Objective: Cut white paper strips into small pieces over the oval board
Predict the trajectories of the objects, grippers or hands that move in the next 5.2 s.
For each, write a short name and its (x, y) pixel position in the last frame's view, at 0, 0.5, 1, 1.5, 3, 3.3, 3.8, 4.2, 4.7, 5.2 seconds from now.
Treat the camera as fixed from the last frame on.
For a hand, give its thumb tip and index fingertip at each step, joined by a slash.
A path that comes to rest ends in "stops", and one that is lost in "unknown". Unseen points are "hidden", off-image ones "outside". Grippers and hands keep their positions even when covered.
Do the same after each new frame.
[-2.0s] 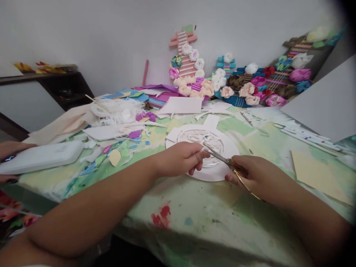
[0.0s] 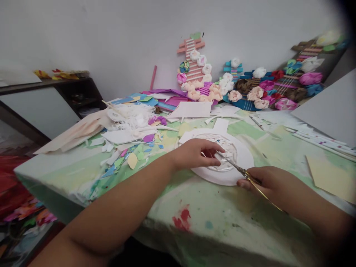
gold-handled scissors: (243, 171) (245, 177) (242, 179) (250, 173) (247, 168) (248, 168) (254, 165) (257, 162) (262, 157) (259, 159)
small white paper strip: (219, 154) (220, 160) (217, 160) (210, 149) (225, 149) (225, 150) (221, 153) hidden hidden hidden
left hand: (220, 164)/(223, 153) (222, 171)/(224, 162) (220, 166)/(220, 163) (213, 152)/(204, 155) (231, 153)/(227, 161) (228, 150)/(229, 163) (220, 152)/(221, 163) (214, 147)/(213, 147) (190, 138)/(181, 142) (189, 133)/(185, 135)
right hand: (237, 180)/(251, 192) (238, 189)/(257, 197) (236, 188)/(254, 197) (245, 181)/(262, 191) (241, 177)/(257, 185) (242, 178)/(257, 184) (246, 175)/(260, 182) unknown

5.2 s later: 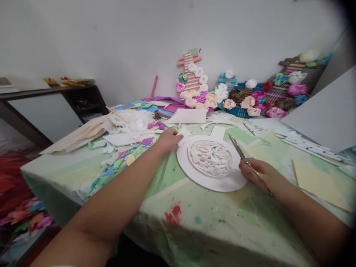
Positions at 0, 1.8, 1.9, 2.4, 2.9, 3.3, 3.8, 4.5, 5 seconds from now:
gold-handled scissors: (244, 159) (274, 148) (262, 153) (238, 163) (238, 168) (236, 168) (234, 169) (228, 174) (235, 178)
rectangular white paper piece: (183, 134) (212, 153) (207, 149) (212, 152) (215, 153) (214, 152) (213, 152) (207, 158) (202, 163)
left hand: (184, 137)/(180, 139) (215, 161)/(215, 156) (212, 154)/(213, 152) (218, 158)/(219, 158) (220, 159)/(220, 159) (220, 159)/(220, 160) (219, 159)/(218, 160) (217, 165)/(216, 165) (212, 157)/(209, 153)
right hand: (237, 166)/(248, 176) (250, 155)/(253, 160) (248, 156)/(250, 163) (230, 173)/(243, 181) (231, 178)/(242, 186) (230, 177)/(244, 188) (227, 177)/(239, 190) (225, 179)/(252, 211) (228, 186)/(246, 202)

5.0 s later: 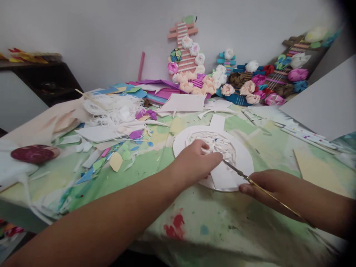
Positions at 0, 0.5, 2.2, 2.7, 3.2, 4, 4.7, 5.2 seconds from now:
gold-handled scissors: (246, 177) (252, 182) hidden hidden (263, 141) (247, 159) (238, 165) (237, 169)
rectangular white paper piece: (223, 174) (231, 181) (227, 178) (222, 159) (219, 152) (221, 142) (214, 155) (214, 163)
left hand: (222, 155)/(215, 149) (229, 194)/(235, 160) (230, 187)/(228, 167) (225, 165)/(225, 144) (216, 149)/(215, 149) (215, 134)/(214, 138) (216, 162)/(226, 138) (213, 171)/(224, 153)
right hand: (239, 189)/(258, 204) (247, 193)/(260, 203) unknown

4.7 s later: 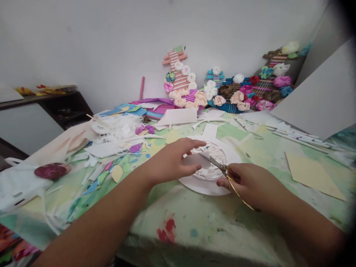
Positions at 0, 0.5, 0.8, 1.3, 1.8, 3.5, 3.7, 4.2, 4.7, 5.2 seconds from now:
gold-handled scissors: (224, 170) (224, 174) (225, 177) (224, 179) (229, 181) (240, 173) (226, 180) (230, 150) (244, 144) (220, 163)
rectangular white paper piece: (197, 161) (199, 168) (197, 171) (193, 176) (195, 179) (180, 140) (176, 137) (184, 141) (193, 150) (195, 152)
left hand: (198, 167)/(207, 146) (198, 175)/(208, 159) (198, 179)/(208, 163) (198, 182)/(206, 166) (201, 184)/(208, 168) (184, 145)/(184, 135) (180, 142)/(179, 133) (188, 146)/(185, 137) (193, 150)/(195, 142) (198, 147)/(194, 144)
right hand: (220, 180)/(235, 186) (220, 186)/(237, 190) (222, 189)/(240, 193) (218, 188)/(236, 192) (228, 190)/(241, 192) (222, 186)/(234, 188) (218, 193)/(228, 197) (217, 158)/(224, 156) (239, 146)/(240, 157) (213, 171)/(227, 175)

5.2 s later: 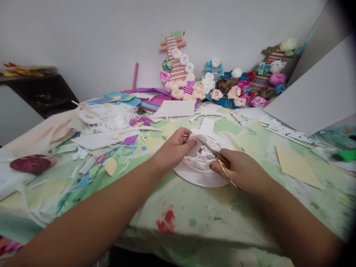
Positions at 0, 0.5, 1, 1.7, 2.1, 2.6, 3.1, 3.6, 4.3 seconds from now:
gold-handled scissors: (218, 156) (220, 158) (216, 164) (213, 167) (212, 164) (212, 159) (219, 156) (224, 164) (213, 167)
rectangular white paper piece: (195, 145) (198, 148) (194, 160) (191, 164) (190, 163) (192, 154) (197, 149) (201, 154) hidden
left hand: (199, 140)/(194, 137) (200, 145)/(197, 137) (197, 158)/(202, 147) (196, 161)/(197, 151) (194, 161)/(196, 149) (197, 136)/(199, 143) (207, 144)/(206, 148) (209, 150)/(203, 163) (205, 152)/(211, 142)
right hand: (212, 164)/(225, 168) (212, 163)/(225, 172) (210, 171)/(225, 179) (208, 171)/(222, 181) (206, 169)/(221, 178) (218, 162)/(228, 168) (213, 162)/(226, 171) (216, 173)/(230, 187) (212, 163)/(226, 189)

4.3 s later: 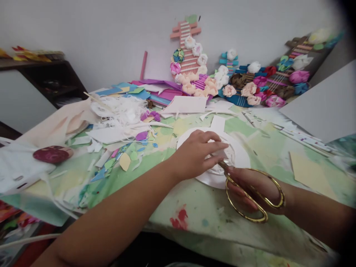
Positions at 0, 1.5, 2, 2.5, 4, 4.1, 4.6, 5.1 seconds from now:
gold-handled scissors: (228, 172) (234, 170) (245, 165) (240, 166) (220, 175) (218, 173) (217, 170) (240, 166)
rectangular white paper piece: hidden (208, 140) (208, 142) (212, 139) (209, 141) (208, 140) (210, 149) (198, 132)
left hand: (223, 158)/(229, 147) (205, 141)/(203, 140) (204, 139)/(200, 138) (207, 138)/(202, 136) (218, 146)/(214, 141) (217, 145)/(214, 141) (210, 150)/(211, 143) (197, 136)/(194, 130)
right hand: (227, 168)/(242, 196) (230, 165)/(245, 189) (236, 170)/(240, 198) (234, 171)/(234, 183) (218, 173)/(226, 202) (217, 172)/(224, 200) (219, 162)/(216, 189) (223, 169)/(228, 186)

